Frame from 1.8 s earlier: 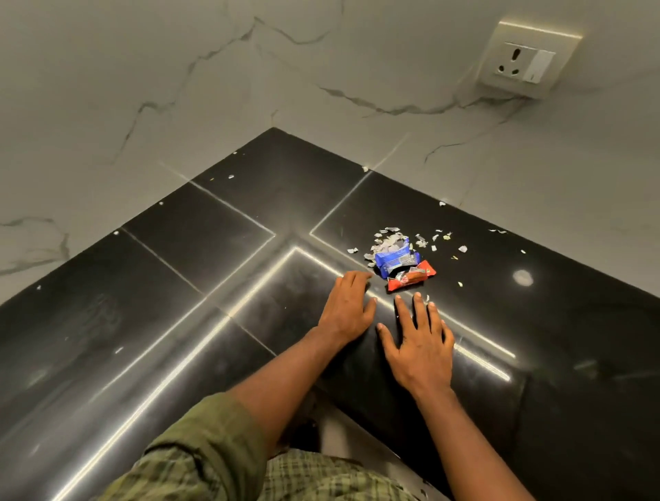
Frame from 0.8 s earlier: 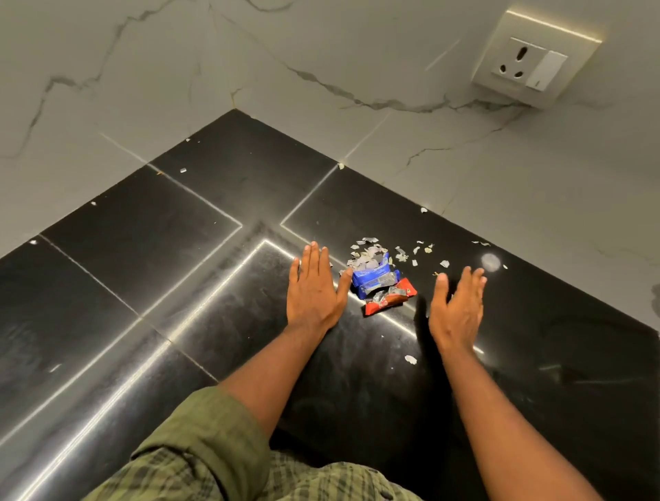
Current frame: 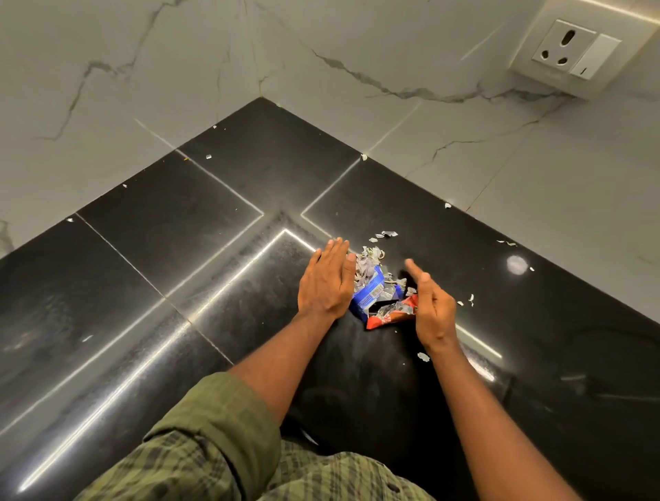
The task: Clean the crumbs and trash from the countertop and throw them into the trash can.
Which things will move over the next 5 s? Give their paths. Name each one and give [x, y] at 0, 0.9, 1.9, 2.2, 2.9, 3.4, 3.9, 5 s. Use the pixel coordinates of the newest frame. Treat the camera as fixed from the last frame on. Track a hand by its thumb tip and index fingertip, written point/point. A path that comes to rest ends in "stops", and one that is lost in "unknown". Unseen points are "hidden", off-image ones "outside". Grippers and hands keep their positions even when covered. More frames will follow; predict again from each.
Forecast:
bunch of blue and red wrappers with scraps: [378, 292] [375, 315] [380, 320] [380, 320] [380, 320] [380, 320] [380, 320] [333, 259]
left hand: [349, 255]/[343, 240] [350, 256]/[347, 242] [357, 256]/[351, 243] [357, 256]/[352, 244] [355, 256]/[350, 243] [355, 255]/[352, 244] [348, 281]/[349, 260] [312, 257]/[314, 243]
right hand: [422, 274]/[408, 262] [383, 264]/[360, 277] [423, 270]/[409, 259] [514, 275]/[494, 267] [472, 272]/[454, 264] [444, 272]/[436, 259] [408, 367]/[457, 315] [310, 279]/[360, 235]

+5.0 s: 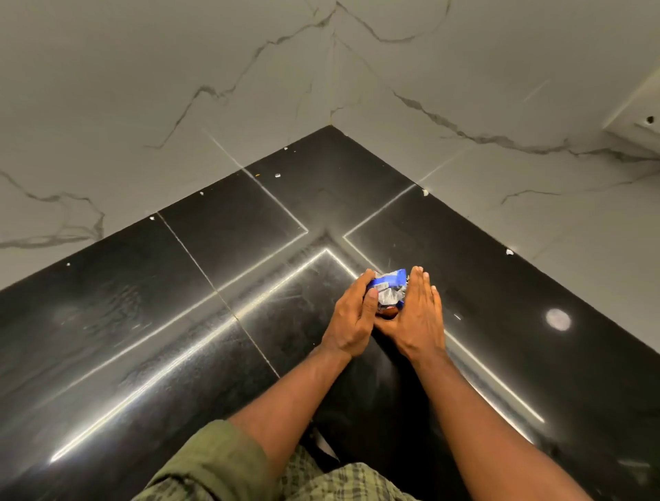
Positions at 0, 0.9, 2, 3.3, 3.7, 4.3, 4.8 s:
bunch of blue and red wrappers with scraps: [389, 290] [382, 297] [395, 298] stops
left hand: [375, 287]/[373, 272] [294, 180]/[265, 169] [386, 262]/[392, 263] [386, 260]/[390, 265] [387, 258]/[391, 264] [386, 261]/[390, 265] [386, 261]/[386, 250]
right hand: [365, 308]/[418, 270] [364, 306]/[418, 266] [475, 262]/[489, 258] [432, 284]/[422, 269] [443, 234]/[454, 224] [413, 203]/[412, 194] [425, 264]/[411, 263]

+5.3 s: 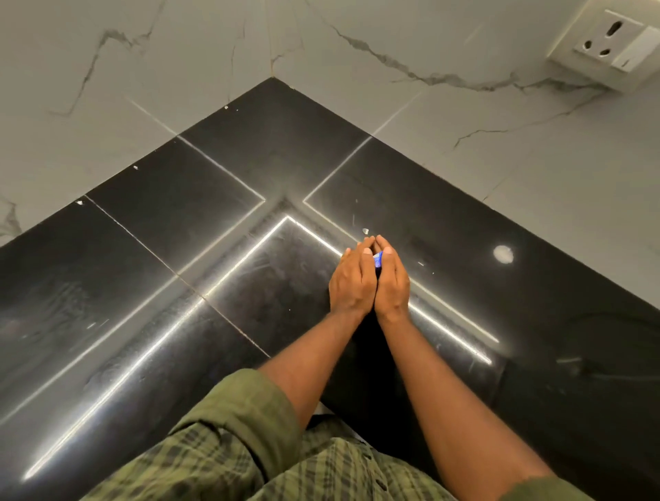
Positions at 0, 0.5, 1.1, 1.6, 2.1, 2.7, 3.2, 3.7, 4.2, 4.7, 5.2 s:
bunch of blue and red wrappers with scraps: [377, 262] [402, 306] [479, 384] outside outside outside outside outside outside outside outside
left hand: [364, 254]/[371, 241] [390, 280]/[396, 268] [445, 329]/[448, 312] [356, 416]/[360, 393] outside outside outside outside outside outside outside
right hand: [388, 251]/[377, 238] [402, 276]/[393, 266] [463, 328]/[448, 310] [374, 414]/[349, 387] outside outside outside outside outside outside outside

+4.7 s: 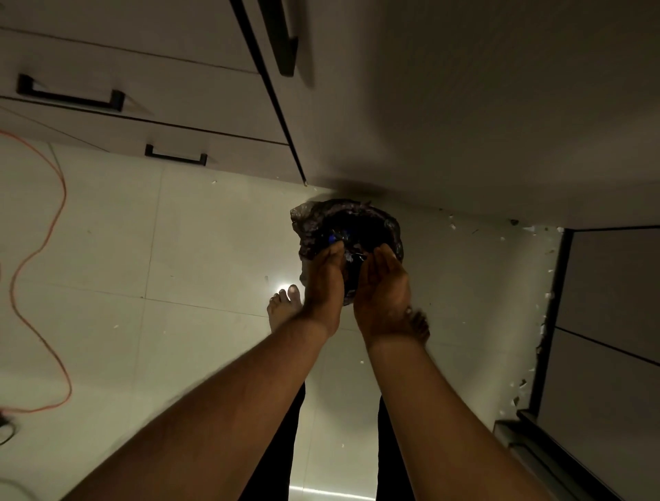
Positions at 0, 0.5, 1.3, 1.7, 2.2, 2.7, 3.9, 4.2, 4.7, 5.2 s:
left hand: [342, 251]/[342, 242] [405, 294]/[406, 256] unknown
right hand: [386, 263]/[382, 253] [426, 275]/[408, 252] unknown

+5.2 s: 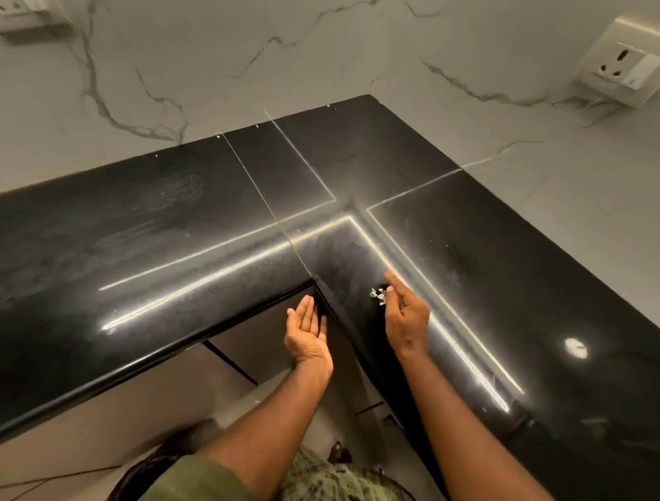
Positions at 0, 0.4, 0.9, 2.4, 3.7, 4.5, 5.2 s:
small heap of pale crumbs: [378, 295] hidden hidden [265, 374] hidden hidden hidden
left hand: [296, 309]/[316, 298] [299, 311]/[327, 303] [307, 317]/[326, 317] [243, 360]/[274, 354] outside [30, 450]/[92, 444] [125, 392]/[171, 399]
right hand: [389, 291]/[387, 275] [377, 285]/[379, 270] [318, 309]/[312, 297] [286, 347]/[267, 346] outside [123, 473]/[123, 480] [182, 431]/[184, 427]

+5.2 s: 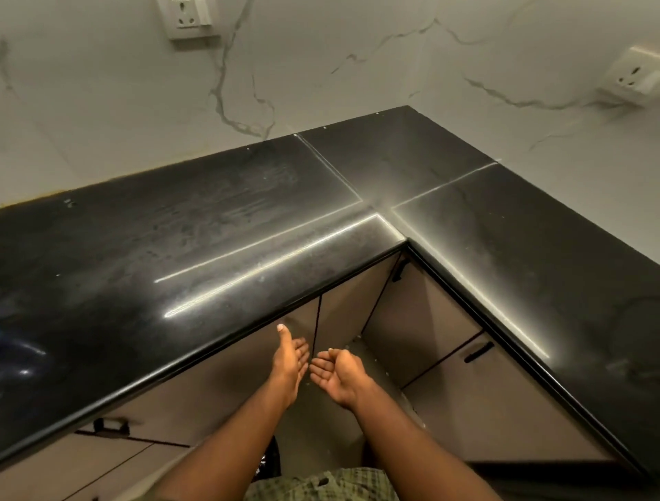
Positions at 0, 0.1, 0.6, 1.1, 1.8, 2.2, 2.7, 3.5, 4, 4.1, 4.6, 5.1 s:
left hand: [285, 325]/[305, 340] [305, 323]/[324, 339] [406, 262]/[421, 269] [356, 218]/[328, 204] [303, 157]/[269, 148] [296, 141]/[265, 142] [345, 138]/[331, 128] [341, 139]/[321, 128] [320, 132]/[308, 125] [319, 128]/[307, 125] [349, 148]/[339, 144] [392, 196]/[382, 184]
right hand: [331, 356]/[321, 360] [345, 351]/[334, 353] [469, 273]/[461, 268] [444, 225]/[492, 226] [397, 149]/[426, 148] [391, 140]/[415, 136] [384, 129]/[399, 120] [345, 127]/[337, 122] [338, 123]/[327, 122] [330, 130]/[319, 125] [352, 151]/[341, 144] [395, 195]/[380, 186]

